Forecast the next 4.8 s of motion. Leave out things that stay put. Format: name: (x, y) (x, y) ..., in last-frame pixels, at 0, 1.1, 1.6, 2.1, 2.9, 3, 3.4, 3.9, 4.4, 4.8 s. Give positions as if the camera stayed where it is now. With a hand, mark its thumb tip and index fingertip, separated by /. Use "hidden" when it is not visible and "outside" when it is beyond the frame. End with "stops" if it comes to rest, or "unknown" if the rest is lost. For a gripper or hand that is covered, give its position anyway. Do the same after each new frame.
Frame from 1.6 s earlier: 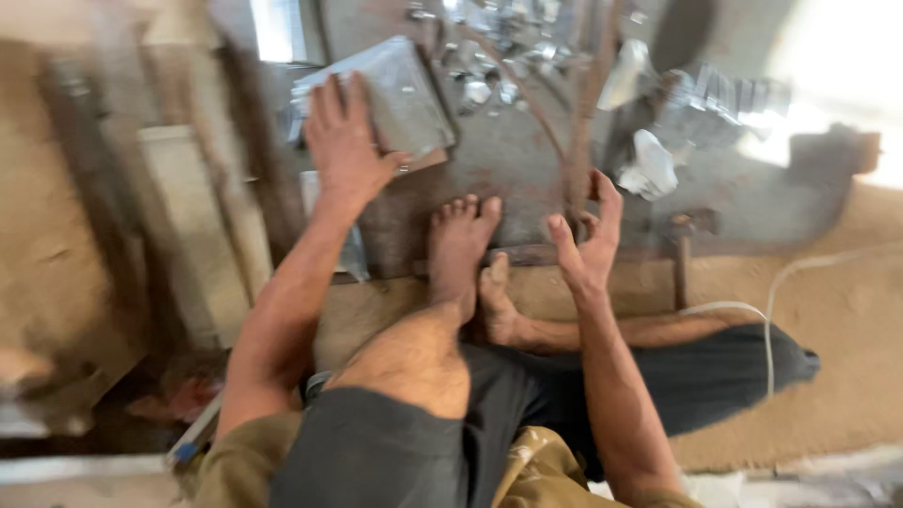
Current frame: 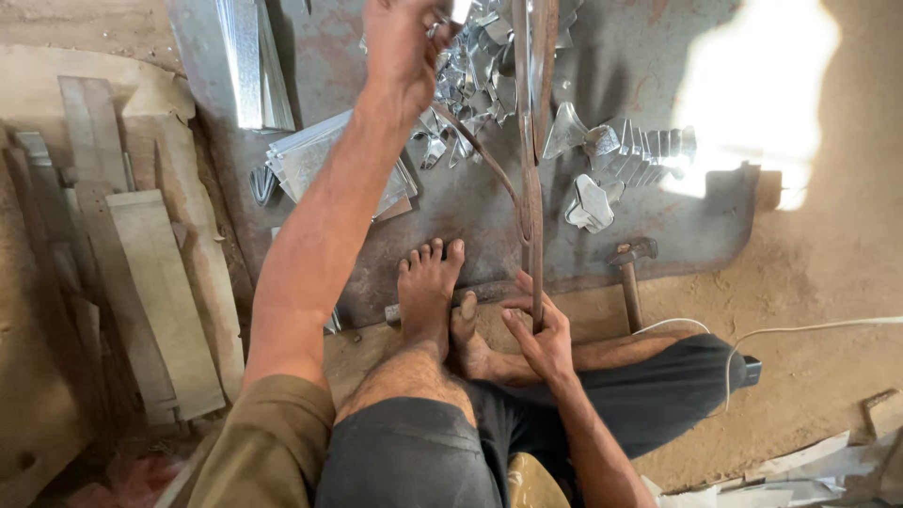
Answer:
shiny square metal sheet: (454, 11) (518, 71) (519, 78) (518, 56) (519, 75) (520, 75) (523, 76) (523, 78) (527, 85) (523, 94)
left hand: outside (500, 55)/(497, 56) (502, 58)/(498, 66) (501, 52)/(490, 71) (497, 50)/(492, 82) (499, 50)/(496, 80) (500, 54)/(503, 82) (500, 59)/(504, 91) (506, 65)/(511, 85) (517, 85)/(513, 107)
right hand: (505, 314)/(506, 303) (510, 335)/(513, 311) (516, 323)/(526, 288) (509, 296)/(532, 262) (514, 301)/(533, 267) (513, 298)/(533, 263) (511, 293)/(533, 251) (518, 288)/(527, 264) (519, 285)/(529, 260) (519, 297)/(543, 259)

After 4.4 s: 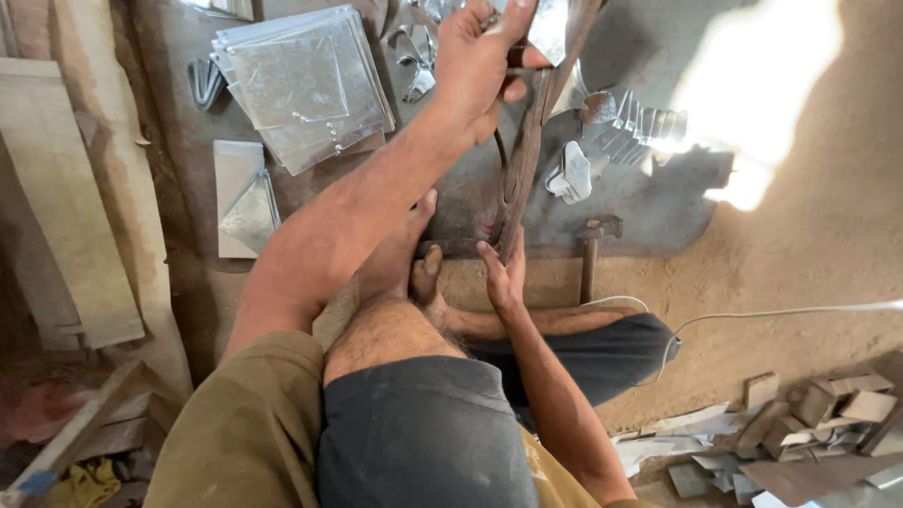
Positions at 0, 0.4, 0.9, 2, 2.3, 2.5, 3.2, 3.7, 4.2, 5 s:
large long-handled metal shears: (535, 120) (536, 130) (533, 133) (538, 136) (533, 131) (533, 131) (533, 136) (531, 138) (527, 141) (544, 139)
shiny square metal sheet: (547, 28) (539, 39) (537, 49) (532, 57) (531, 58) (530, 60) (549, 46) (550, 50) (553, 58) (534, 66)
left hand: outside/(523, 23) (529, 25)/(519, 51) (521, 31)/(526, 53) unknown
right hand: (483, 244)/(496, 220) (483, 257)/(512, 221) (484, 256)/(500, 220) (490, 285)/(492, 255) (487, 261)/(511, 230) (486, 258)/(511, 225) (486, 249)/(511, 218) (482, 252)/(513, 218) (486, 248)/(510, 216) (525, 345)/(500, 289)

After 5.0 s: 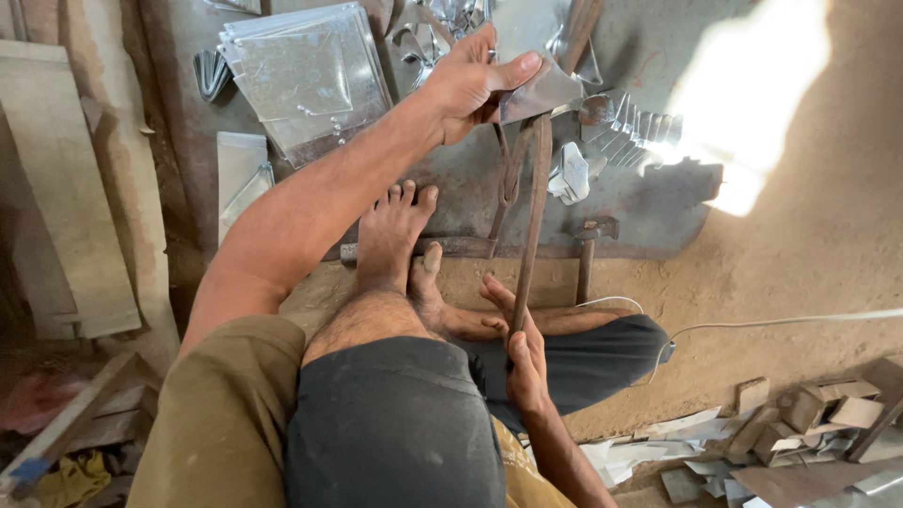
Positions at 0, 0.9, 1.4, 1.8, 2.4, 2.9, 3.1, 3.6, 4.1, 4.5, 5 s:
large long-handled metal shears: (542, 138) (530, 144) (532, 133) (541, 141) (529, 141) (538, 140) (532, 139) (529, 138) (526, 135) (520, 131) (532, 133)
shiny square metal sheet: (533, 68) (528, 61) (510, 56) (524, 72) (520, 71) (518, 60) (516, 59) (504, 68) (481, 59) (476, 54) (457, 132)
left hand: (536, 56)/(531, 47) (535, 59)/(520, 49) (520, 35)/(498, 39) (523, 67)/(517, 55) (527, 65)/(519, 30) (523, 68)/(510, 54) (520, 62)/(497, 47) (510, 60)/(481, 55) (497, 40)/(479, 51) (494, 25)/(465, 32) (446, 147)/(438, 120)
right hand: (520, 336)/(497, 284) (474, 288)/(471, 263) (481, 289)/(471, 272) (498, 322)/(479, 295) (474, 283)/(466, 266) (490, 303)/(472, 290) (480, 283)/(473, 267) (478, 294)/(479, 266) (476, 268)/(494, 235) (478, 246)/(498, 220) (507, 227)/(546, 207)

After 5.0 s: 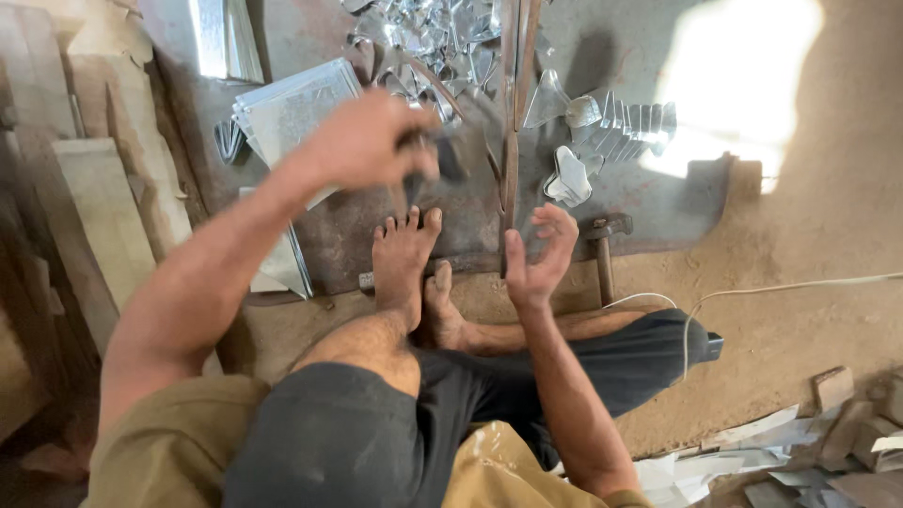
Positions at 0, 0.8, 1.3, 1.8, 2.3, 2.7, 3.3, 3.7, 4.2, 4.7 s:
large long-handled metal shears: (511, 141) (511, 141) (510, 81) (515, 111) (519, 109) (517, 109) (517, 112) (514, 113) (517, 114) (519, 123)
shiny square metal sheet: (440, 152) (455, 131) outside outside outside outside outside outside outside outside
left hand: (432, 168)/(421, 144) (456, 154)/(455, 146) outside outside outside outside outside/(474, 14) (477, 9)/(480, 33) (476, 12)/(482, 33) outside/(440, 4)
right hand: (507, 234)/(541, 209) (495, 170)/(498, 153) (485, 219)/(520, 190) (481, 283)/(482, 276) (484, 294)/(485, 281) (488, 278)/(503, 247) (493, 262)/(509, 230) (486, 263)/(501, 231) (487, 271)/(488, 249) (489, 272)/(477, 251)

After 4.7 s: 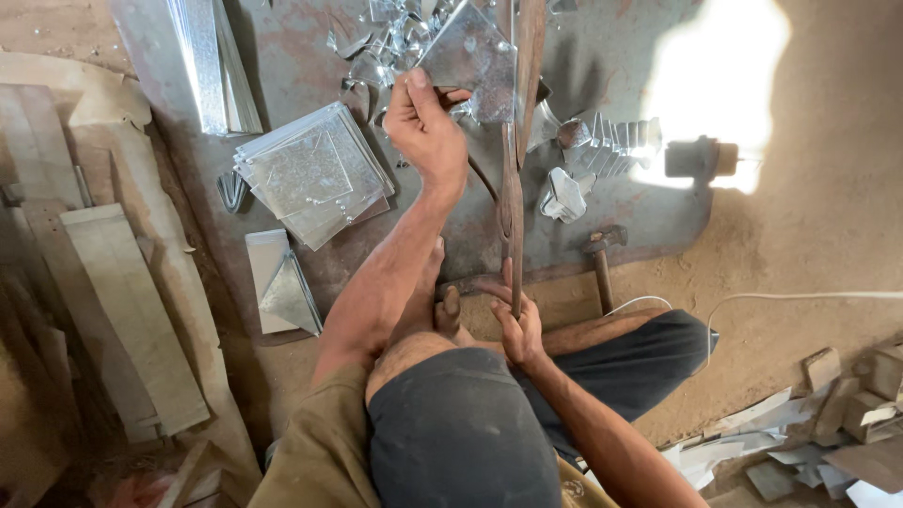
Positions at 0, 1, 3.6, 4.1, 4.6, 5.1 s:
left hand: (415, 72)/(440, 83) (441, 26)/(463, 33) unknown
right hand: (497, 306)/(483, 286) (506, 330)/(494, 315) (497, 301)/(507, 257) (499, 291)/(508, 255) stops

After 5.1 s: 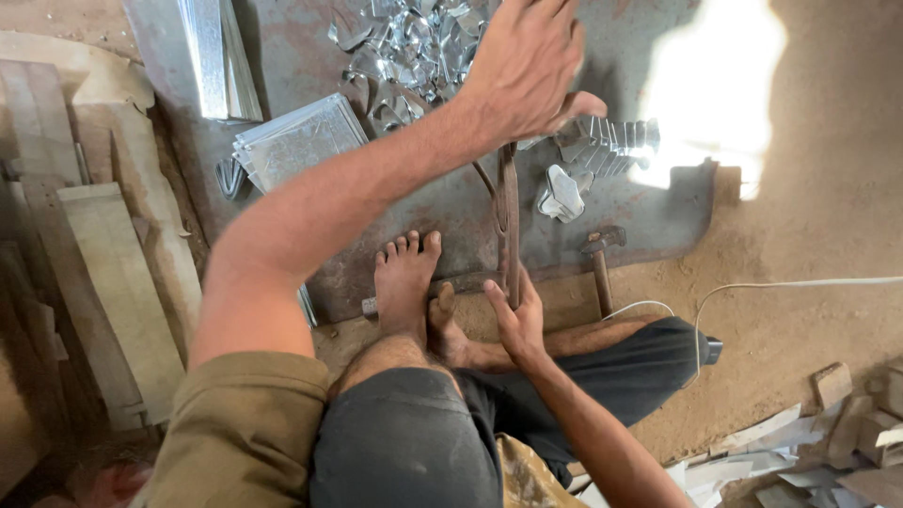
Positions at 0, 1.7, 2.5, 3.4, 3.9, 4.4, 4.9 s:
large long-handled metal shears: (508, 167) (516, 151) (514, 163) (525, 155) (522, 164) stops
shiny square metal sheet: hidden (516, 74) (510, 75) (512, 59) stops
left hand: (595, 111)/(539, 46) outside/(503, 5) outside/(496, 33) (458, 9)/(500, 54) (451, 13)/(495, 60) (445, 22)/(496, 59) (441, 31)/(490, 65)
right hand: (491, 284)/(509, 251) (511, 301)/(494, 288) (502, 285)/(487, 275) (502, 283)/(512, 257) (486, 277)/(509, 243) (484, 270)/(500, 244) (491, 261)/(500, 241)

